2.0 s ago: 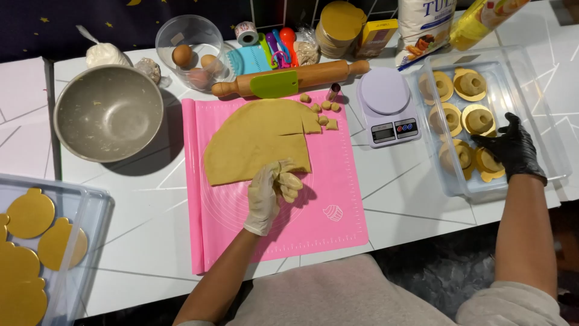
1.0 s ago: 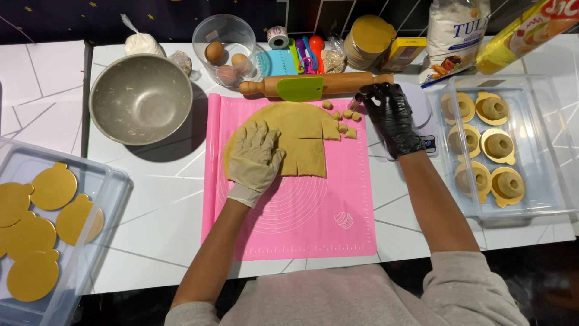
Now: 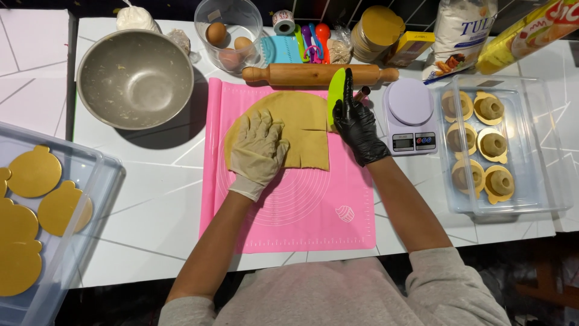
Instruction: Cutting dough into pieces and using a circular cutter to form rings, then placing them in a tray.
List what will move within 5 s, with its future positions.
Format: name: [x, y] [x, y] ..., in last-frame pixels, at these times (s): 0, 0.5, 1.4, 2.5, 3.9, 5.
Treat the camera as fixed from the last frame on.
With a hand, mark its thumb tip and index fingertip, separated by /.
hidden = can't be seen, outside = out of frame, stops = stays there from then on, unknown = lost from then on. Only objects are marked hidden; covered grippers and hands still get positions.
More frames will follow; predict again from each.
green plastic dough scraper: [336, 95] [329, 96] [327, 100] [333, 96] [342, 102] [313, 80]
right hand: [334, 105]/[342, 82] [324, 103]/[328, 85] [324, 107]/[327, 88] [336, 97]/[337, 80] [349, 111]/[353, 92] [326, 75]/[323, 69]

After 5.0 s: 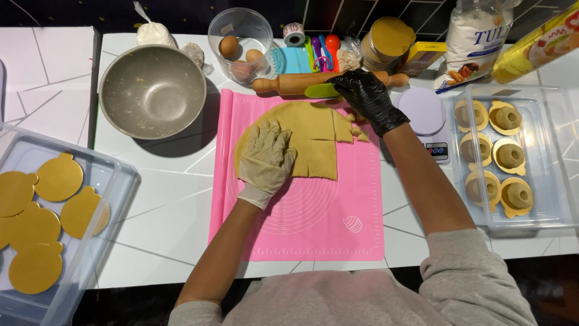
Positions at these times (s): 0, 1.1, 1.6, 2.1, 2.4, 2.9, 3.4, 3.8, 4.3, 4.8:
green plastic dough scraper: [322, 91] [314, 93] [321, 89] [314, 91] [313, 87] [314, 113] [311, 113] [307, 97] [304, 87] [304, 88]
right hand: [335, 86]/[332, 80] [325, 92]/[322, 83] [333, 86]/[333, 79] [324, 88]/[322, 81] [320, 87]/[320, 68] [385, 123]/[384, 119] [318, 126]/[317, 110] [322, 100]/[318, 94] [310, 73]/[305, 67] [310, 78]/[306, 73]

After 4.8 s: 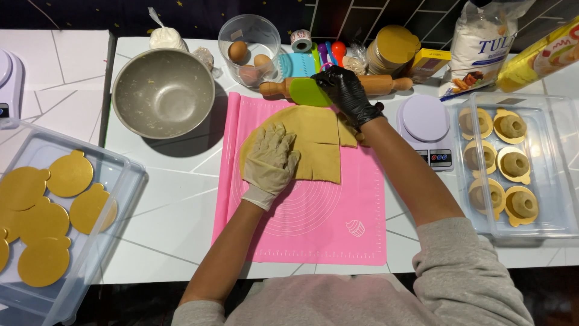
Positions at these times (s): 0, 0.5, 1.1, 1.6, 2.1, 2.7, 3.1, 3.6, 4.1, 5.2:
green plastic dough scraper: [309, 91] [311, 91] [317, 117] stops
wedge-shaped dough piece: [346, 133] [346, 133] [346, 133] [346, 135] [349, 140] [351, 138] [348, 140] [357, 137] [420, 122] [318, 163]
left hand: [297, 155]/[291, 136] [297, 154]/[291, 136] [298, 152]/[292, 135] [296, 152]/[292, 134] [296, 151]/[291, 132] [295, 151]/[290, 134] [296, 150]/[290, 132] [295, 153]/[290, 135] [295, 152]/[289, 134] [319, 156]/[321, 152]
right hand: [316, 82]/[312, 77] [322, 82]/[318, 68] [350, 123]/[364, 107] [344, 123]/[350, 114] [353, 136]/[354, 128] [366, 135]/[362, 119] [352, 140]/[352, 132] [366, 132]/[368, 118] [431, 125]/[430, 117] [424, 178]/[440, 159]

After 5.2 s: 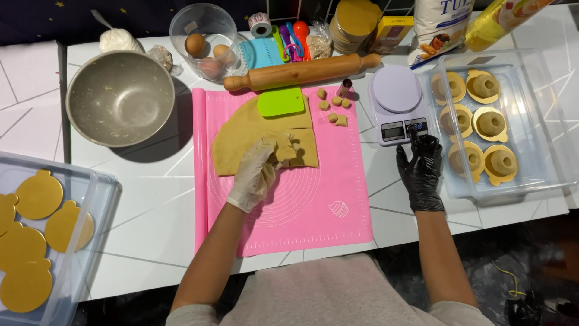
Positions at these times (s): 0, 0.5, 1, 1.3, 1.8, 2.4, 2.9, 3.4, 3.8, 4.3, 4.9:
wedge-shaped dough piece: [288, 149] [290, 150] [302, 170] [304, 174] [312, 165] [396, 87] stops
small square dough scrap: [341, 120] [341, 120] [341, 120] [341, 120] [341, 120] [341, 120] [341, 120] [341, 120] [341, 120] [346, 119] [393, 92]
left hand: [284, 141]/[286, 137] [288, 144]/[292, 141] [301, 166]/[302, 166] [303, 170]/[306, 171] [295, 158]/[301, 158] [257, 137]/[299, 146] [269, 143]/[286, 163] [261, 130]/[274, 152] [266, 140]/[292, 154] stops
right hand: [399, 149]/[411, 128] [398, 144]/[404, 131] [304, 168]/[305, 153] [303, 169]/[302, 152] [318, 157]/[322, 147] [416, 76]/[426, 65] [437, 126]/[448, 124] [431, 123]/[442, 122] [345, 125]/[344, 116] [344, 122]/[350, 115] [408, 104]/[410, 97]

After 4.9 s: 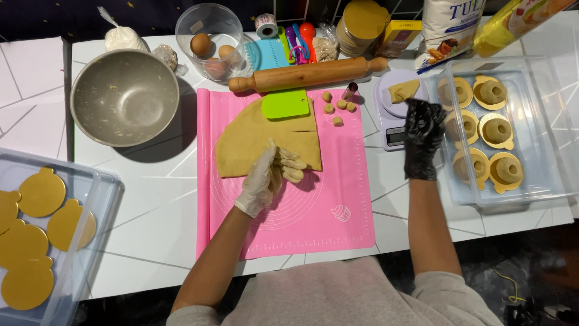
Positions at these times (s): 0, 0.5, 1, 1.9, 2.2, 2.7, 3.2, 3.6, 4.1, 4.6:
green plastic dough scraper: [286, 105] [286, 105] [277, 107] [288, 158] [287, 158] [284, 161] stops
left hand: [267, 142]/[296, 153] [261, 142]/[288, 162] [248, 142]/[268, 160] [227, 140]/[260, 149] [229, 142]/[264, 151] [233, 140]/[260, 149] stops
right hand: [412, 107]/[414, 100] [320, 147]/[324, 146] [290, 115]/[289, 103] [305, 156]/[304, 147] [304, 156]/[297, 144] [300, 161]/[294, 151] [300, 162]/[297, 153] [301, 164]/[296, 155] [301, 162]/[297, 154] [296, 166]/[293, 157]

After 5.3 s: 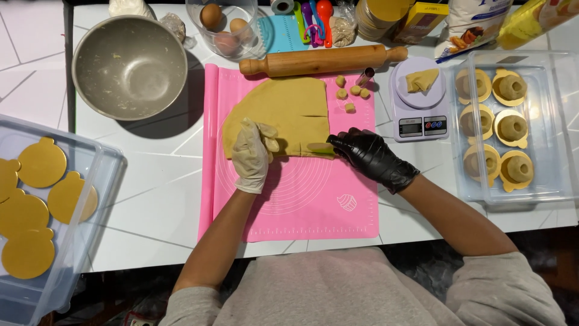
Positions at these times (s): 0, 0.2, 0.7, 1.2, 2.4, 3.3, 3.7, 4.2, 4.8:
green plastic dough scraper: [320, 148] [308, 148] [322, 146] [312, 138] [309, 139] [283, 151] [308, 153] [335, 136] [305, 137]
left hand: [243, 119]/[272, 131] [246, 118]/[270, 129] [245, 122]/[271, 131] [242, 121]/[269, 131] [240, 119]/[269, 129] [223, 123]/[243, 127] [227, 121]/[249, 129] stops
right hand: [334, 151]/[331, 146] [321, 149]/[315, 143] [337, 150]/[329, 137] [309, 150]/[317, 129] [321, 147]/[317, 125] [302, 146]/[290, 140] [315, 146]/[305, 142] [348, 146]/[346, 125] [309, 153]/[308, 138]

